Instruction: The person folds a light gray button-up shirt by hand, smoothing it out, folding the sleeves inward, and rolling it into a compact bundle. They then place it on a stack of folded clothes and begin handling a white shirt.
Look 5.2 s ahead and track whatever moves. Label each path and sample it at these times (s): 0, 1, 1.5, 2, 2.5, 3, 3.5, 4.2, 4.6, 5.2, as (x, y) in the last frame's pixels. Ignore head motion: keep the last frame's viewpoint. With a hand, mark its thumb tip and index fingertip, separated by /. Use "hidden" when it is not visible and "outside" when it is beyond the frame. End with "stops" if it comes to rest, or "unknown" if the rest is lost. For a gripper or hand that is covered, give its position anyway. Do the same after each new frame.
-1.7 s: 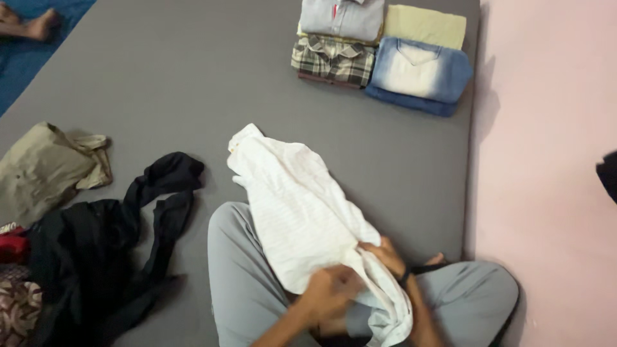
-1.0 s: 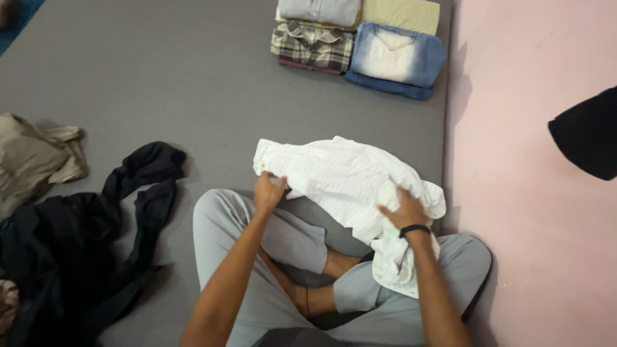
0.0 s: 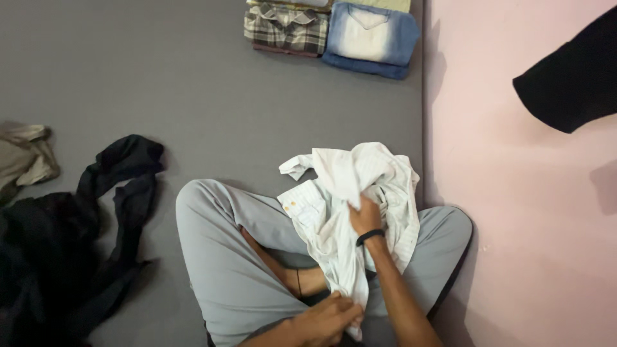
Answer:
white button-up shirt: (355, 198) (316, 186) (314, 104) (293, 186) (271, 179) (274, 187) (273, 189) (263, 199) (266, 198) (271, 208)
left hand: (345, 321)/(356, 319) (186, 178)/(186, 177) (141, 82)/(132, 80) (270, 204)/(266, 203) (312, 181)/(308, 180) (283, 195)/(283, 192) (340, 231)/(336, 201) (362, 228)/(360, 224) (375, 235)/(382, 227) (353, 179)/(356, 188)
right hand: (350, 201)/(357, 192) (411, 139)/(399, 127) (519, 97)/(497, 66) (369, 237)/(370, 231) (295, 300)/(302, 292) (344, 181)/(354, 182) (346, 202)/(341, 209) (346, 218)/(339, 206) (359, 239)/(353, 216) (371, 185)/(369, 182)

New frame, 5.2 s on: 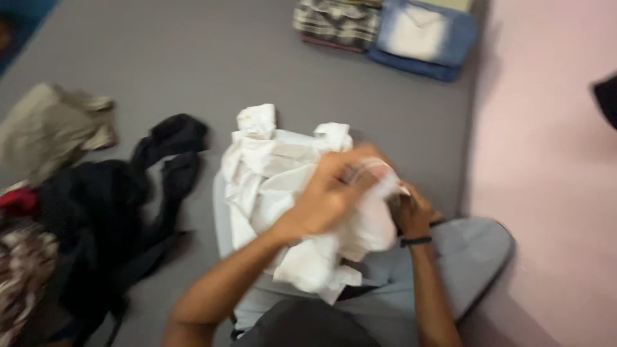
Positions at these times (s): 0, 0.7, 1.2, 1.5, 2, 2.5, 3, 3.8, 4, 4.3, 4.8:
white button-up shirt: (299, 198) (365, 148) (416, 86) (371, 141) (360, 174) (362, 152) (372, 156) stops
left hand: (381, 172)/(384, 183) (307, 40)/(302, 44) outside (289, 180)/(282, 173) (286, 220)/(285, 186) (353, 231)/(344, 217) (355, 240)/(353, 230) (349, 234)/(350, 212) (348, 230)/(346, 219) (347, 232)/(348, 217) (350, 240)/(347, 229)
right hand: (404, 191)/(402, 187) (473, 145)/(477, 139) (552, 133)/(546, 106) (432, 263)/(425, 240) (431, 272)/(425, 255) (359, 234)/(362, 228) (352, 236)/(356, 242) (363, 234)/(364, 238) (363, 234)/(359, 234) (363, 234)/(361, 232) (363, 242)/(362, 233)

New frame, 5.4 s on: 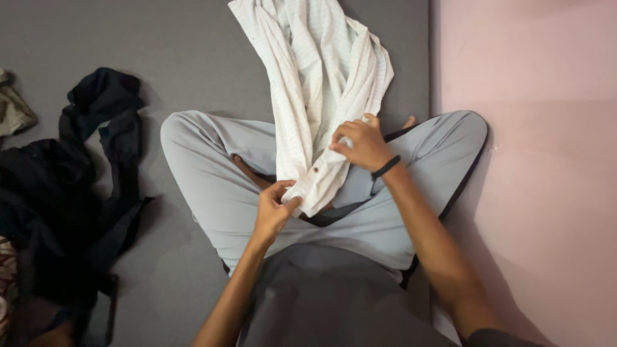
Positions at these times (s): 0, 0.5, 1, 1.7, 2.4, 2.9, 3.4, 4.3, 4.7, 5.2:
left hand: (301, 198)/(299, 183) (308, 208)/(301, 181) (305, 202)/(300, 175) (293, 165)/(295, 169) (297, 166)/(294, 164) (307, 164)/(307, 162) (310, 161)/(309, 156) (310, 162)/(309, 154) (305, 160)/(304, 153) (309, 163)/(306, 155)
right hand: (332, 146)/(339, 140) (309, 181)/(313, 176) (308, 184)/(310, 180) (309, 179)/(313, 178) (313, 170)/(314, 170) (311, 170)/(314, 165) (317, 161)/(315, 161) (322, 158)/(324, 155) (317, 161)/(321, 157) (315, 160)/(317, 157)

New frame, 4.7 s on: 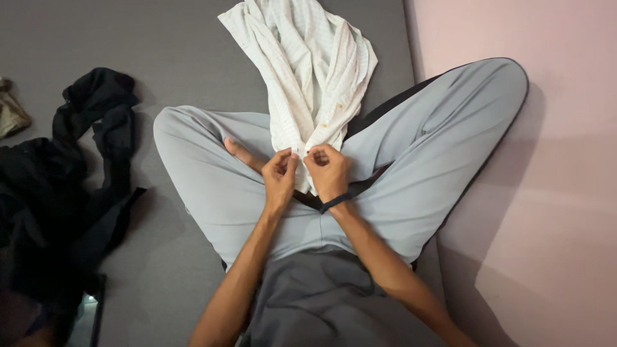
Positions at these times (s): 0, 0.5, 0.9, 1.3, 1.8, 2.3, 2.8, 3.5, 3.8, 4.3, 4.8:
left hand: (295, 156)/(294, 150) (300, 159)/(296, 151) (306, 163)/(302, 152) (304, 169)/(309, 155) (305, 175)/(308, 156) (305, 152)/(301, 148) (309, 155)/(304, 152) (309, 154)/(308, 151) (312, 160)/(310, 157) (313, 157)/(309, 153) (310, 152)/(307, 151)
right hand: (306, 156)/(310, 152) (306, 155)/(307, 152) (311, 156)/(310, 153) (313, 156)/(311, 152) (311, 153)/(313, 149) (313, 146)/(315, 143) stops

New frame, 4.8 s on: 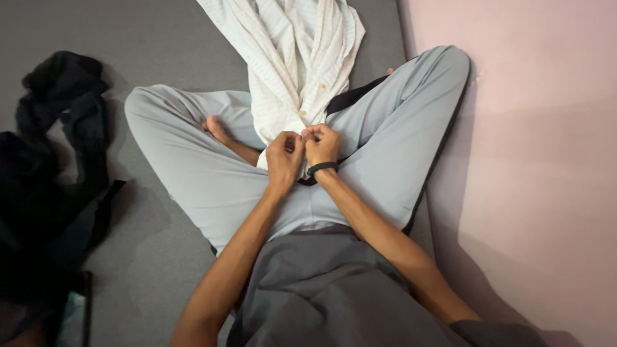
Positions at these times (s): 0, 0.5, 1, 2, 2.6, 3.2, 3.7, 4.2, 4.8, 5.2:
left hand: (299, 137)/(296, 136) (299, 138)/(294, 139) (305, 139)/(299, 143) (303, 138)/(299, 137) (296, 135)/(301, 140) (285, 118)/(278, 116) (277, 111)/(275, 115) (267, 87)/(264, 85) (281, 115)/(279, 100) (284, 102)/(279, 98)
right hand: (302, 132)/(305, 132) (299, 132)/(304, 133) (305, 130)/(307, 131) (307, 130)/(309, 131) (304, 130)/(305, 131) (290, 144)/(289, 142) (304, 112)/(307, 112) (303, 87)/(307, 90) (293, 101)/(298, 100) (292, 104)/(298, 102)

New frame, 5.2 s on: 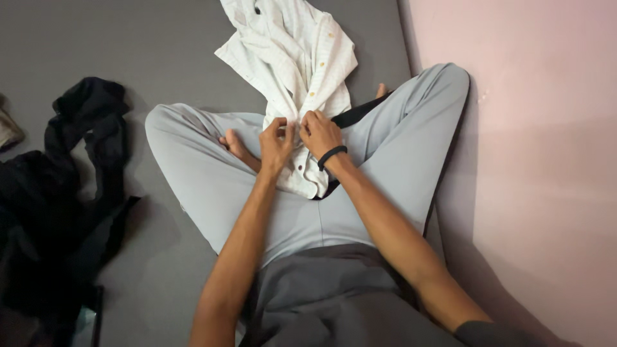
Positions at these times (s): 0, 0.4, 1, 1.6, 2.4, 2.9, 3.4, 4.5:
left hand: (292, 120)/(288, 117) (293, 121)/(289, 118) (297, 124)/(295, 117) (297, 127)/(299, 126) (297, 126)/(293, 123) (294, 121)/(293, 120) (298, 123)/(295, 121) (300, 123)/(298, 120)

